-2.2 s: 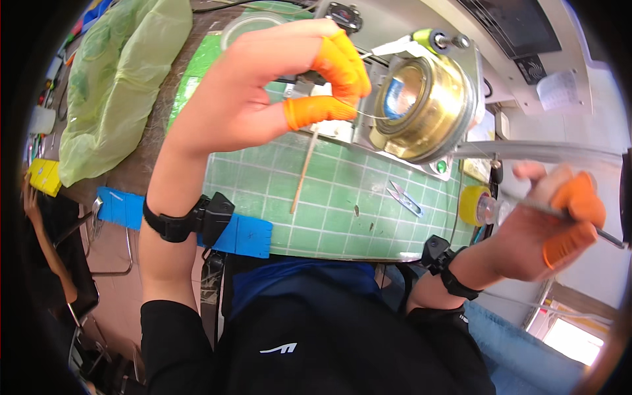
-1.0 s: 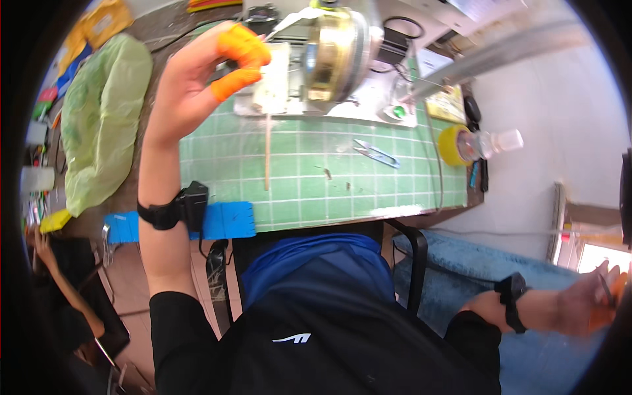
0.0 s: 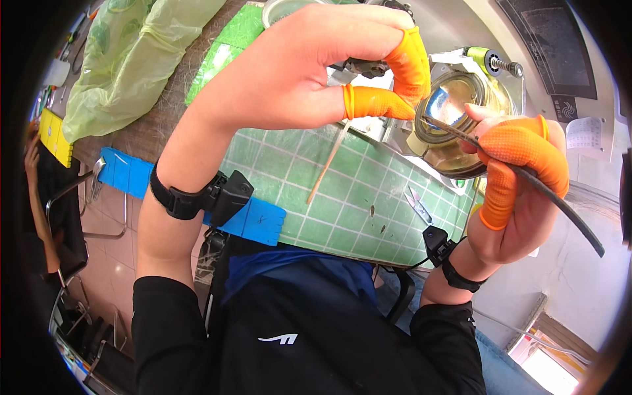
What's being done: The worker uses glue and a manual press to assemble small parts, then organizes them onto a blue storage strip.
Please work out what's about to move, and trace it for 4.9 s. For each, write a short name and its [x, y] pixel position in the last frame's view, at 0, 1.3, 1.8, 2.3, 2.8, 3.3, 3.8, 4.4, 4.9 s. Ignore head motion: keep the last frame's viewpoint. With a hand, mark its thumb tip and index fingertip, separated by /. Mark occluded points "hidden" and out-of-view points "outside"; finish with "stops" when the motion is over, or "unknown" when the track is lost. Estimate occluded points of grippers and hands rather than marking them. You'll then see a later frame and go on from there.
black metal tweezers: [521, 172] [378, 232] [397, 227] stops
thin fishing line with hook: [417, 118] hidden hidden hidden hidden [287, 315] [274, 337] [274, 321] [250, 289]
left hand: [411, 114]/[407, 91] [380, 112]/[380, 95] [450, 128]/[457, 116] unknown
right hand: [477, 159]/[490, 131] [394, 241]/[402, 229] [508, 186]/[520, 176] [494, 232]/[500, 227] [394, 240]/[396, 225] [343, 364]/[336, 312] [277, 350]/[277, 330] [275, 328]/[277, 319] [260, 288]/[257, 287]

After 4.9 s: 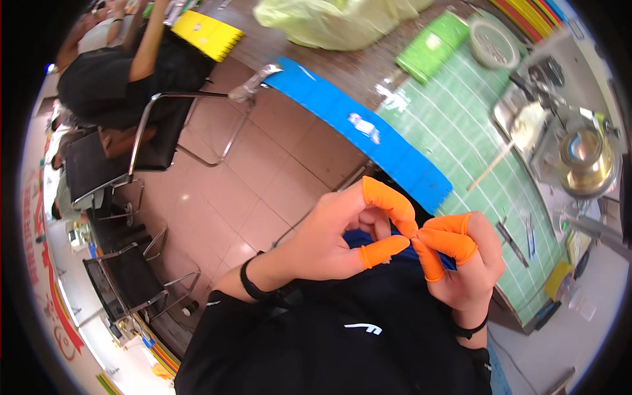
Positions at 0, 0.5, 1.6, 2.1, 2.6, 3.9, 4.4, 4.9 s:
thin fishing line with hook: [412, 238] [393, 226] [419, 149] [420, 153] hidden hidden hidden hidden
left hand: [399, 254]/[403, 224] [385, 231]/[386, 217] [379, 193]/[385, 177] [378, 191]/[386, 181] [475, 47]/[480, 11] [491, 34]/[495, 31] [489, 30]/[491, 29] [492, 31]/[496, 31]
right hand: [416, 243]/[427, 235] [400, 238]/[408, 232] [423, 208]/[428, 181] [426, 208]/[428, 180] [466, 209]/[482, 176] [472, 199]/[487, 167] [471, 200]/[485, 170] [477, 197]/[490, 166]

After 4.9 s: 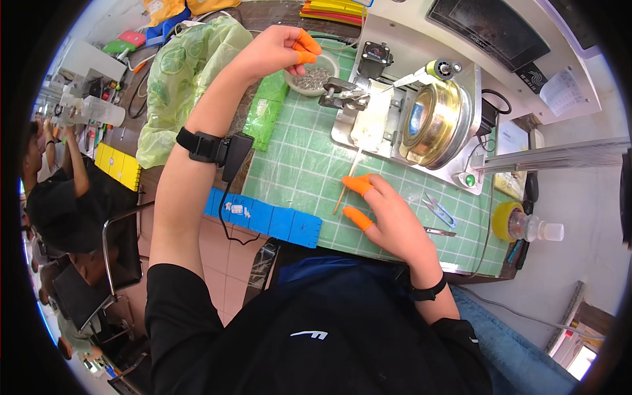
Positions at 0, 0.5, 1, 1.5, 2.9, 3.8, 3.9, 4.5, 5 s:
small metal hook: hidden hidden hidden hidden [325, 217] [325, 226] [327, 226] [358, 146] [377, 98]
left hand: [309, 58]/[316, 53] [304, 77]/[309, 70] [305, 67]/[302, 59] [305, 67]/[299, 60] [312, 232]/[304, 200] [321, 240]/[297, 216] [321, 237]/[299, 215] [326, 119]/[326, 110] [360, 95]/[361, 84]
right hand: [350, 213]/[349, 182] [355, 211]/[353, 184] [356, 210]/[353, 184] [356, 212]/[354, 188] [339, 221]/[332, 205] [330, 233]/[333, 220] [331, 233]/[333, 220] [354, 177]/[363, 152] [384, 108]/[375, 99]

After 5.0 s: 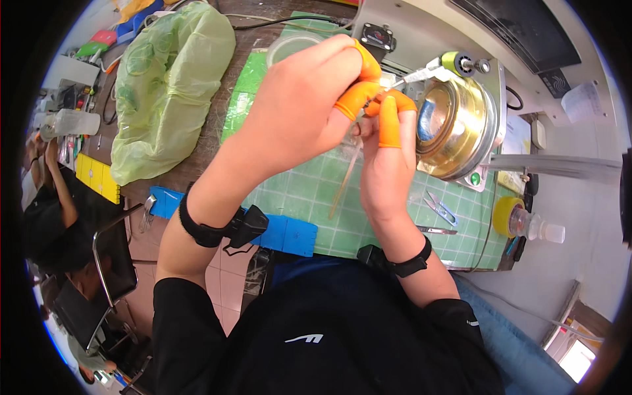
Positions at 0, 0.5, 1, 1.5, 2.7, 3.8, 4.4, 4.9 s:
small metal hook: [380, 93] hidden hidden hidden [370, 96] [368, 100] hidden hidden
left hand: [361, 89]/[363, 77] [376, 109]/[373, 91] [366, 109]/[362, 90] [361, 119]/[363, 109] [345, 107]/[361, 101] [347, 111]/[352, 103] [341, 130]/[351, 115] [346, 115]/[346, 96]
right hand: [388, 103]/[376, 92] [403, 106]/[395, 101] [386, 115]/[392, 89] [389, 108]/[393, 95] [374, 105]/[376, 94] [370, 108]/[380, 98] [372, 110]/[385, 87] [397, 92]/[399, 79]

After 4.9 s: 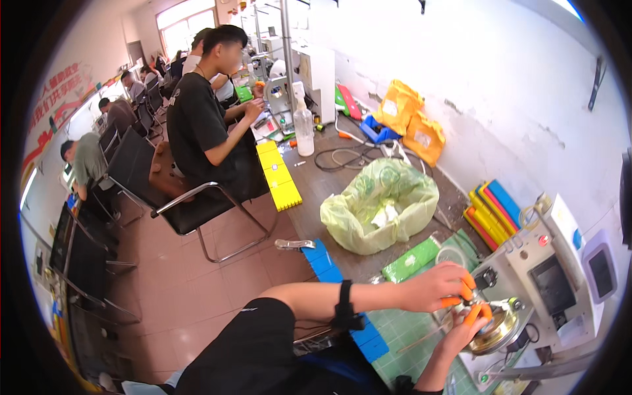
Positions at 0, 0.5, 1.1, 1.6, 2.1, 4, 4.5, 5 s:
left hand: [456, 304]/[463, 295] [428, 302]/[428, 298] outside/[452, 389] outside [436, 386]/[466, 360] [445, 375]/[474, 354] stops
right hand: [477, 309]/[481, 303] [447, 336]/[451, 328] [437, 391]/[465, 366] outside/[460, 392] unknown

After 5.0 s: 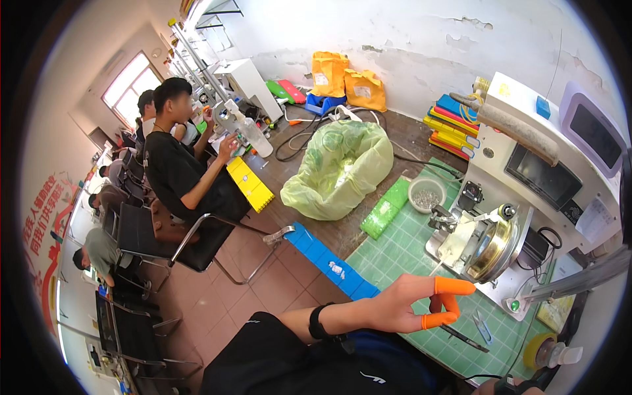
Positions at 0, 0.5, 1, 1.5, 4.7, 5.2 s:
black ear-hook earphone: hidden hidden [515, 330] [483, 329] hidden hidden
left hand: [449, 319]/[472, 287] [448, 325]/[472, 291] [456, 344]/[483, 302] [467, 349]/[490, 307] [415, 315]/[431, 283] [402, 303]/[409, 276]

